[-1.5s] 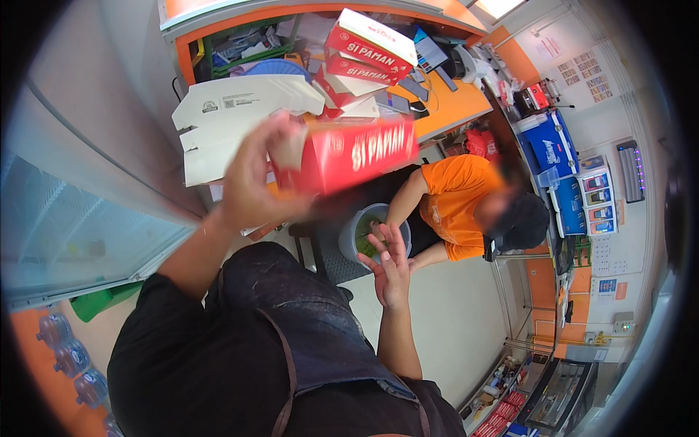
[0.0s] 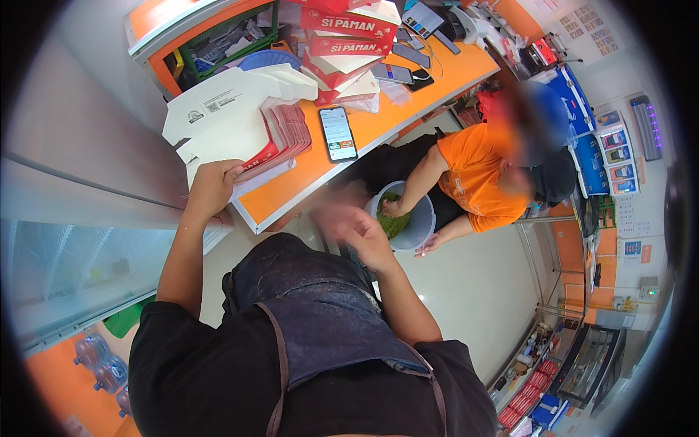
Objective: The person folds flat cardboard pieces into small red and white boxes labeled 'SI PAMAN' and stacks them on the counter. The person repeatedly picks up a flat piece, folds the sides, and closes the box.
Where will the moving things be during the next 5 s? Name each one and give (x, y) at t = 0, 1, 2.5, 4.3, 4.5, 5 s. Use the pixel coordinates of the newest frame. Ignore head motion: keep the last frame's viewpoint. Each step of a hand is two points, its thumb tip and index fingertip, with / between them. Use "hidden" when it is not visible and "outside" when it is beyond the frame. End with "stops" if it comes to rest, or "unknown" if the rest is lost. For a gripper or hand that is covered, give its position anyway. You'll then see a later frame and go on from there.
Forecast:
red and white foldable cardboard box blank: (222, 122) (208, 165) (315, 243) (314, 248) (317, 244) (316, 250)
left hand: (243, 171)/(242, 165) (247, 207)/(250, 197) (308, 281)/(310, 269) (315, 283)/(318, 275) (322, 276)/(321, 267) (327, 274)/(322, 265)
right hand: (338, 228)/(332, 213) (351, 246)/(350, 213) (326, 268)/(326, 247) (330, 280)/(333, 266) (342, 263)/(350, 250) (343, 262)/(347, 250)

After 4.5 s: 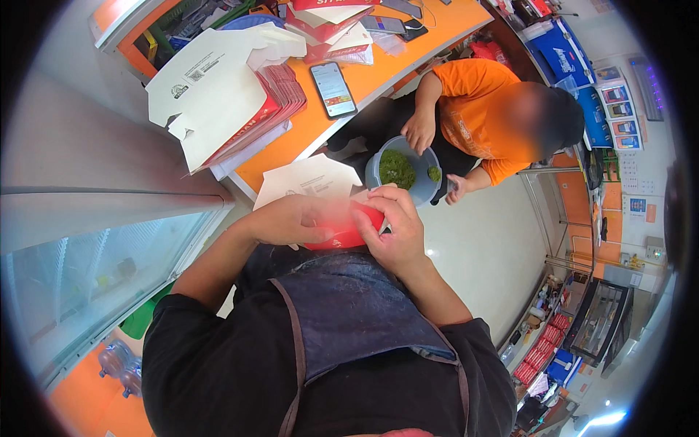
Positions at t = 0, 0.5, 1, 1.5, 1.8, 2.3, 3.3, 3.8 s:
red and white foldable cardboard box blank: (324, 203) (323, 210) (326, 199) (340, 192) (339, 191) (352, 186) (318, 228) (308, 215)
left hand: (334, 237)/(331, 228) (338, 235)/(331, 226) (330, 225)/(320, 210) (309, 210)/(305, 197) (325, 218)/(321, 201) (326, 218)/(325, 211) (279, 257)/(287, 244) (284, 273)/(279, 226)
right hand: (354, 221)/(361, 205) (355, 220)/(358, 206) (357, 240)/(353, 227) (378, 207)/(374, 197) (353, 223)/(346, 209) (348, 229)/(340, 217) (362, 112)/(356, 87) (365, 113)/(357, 85)

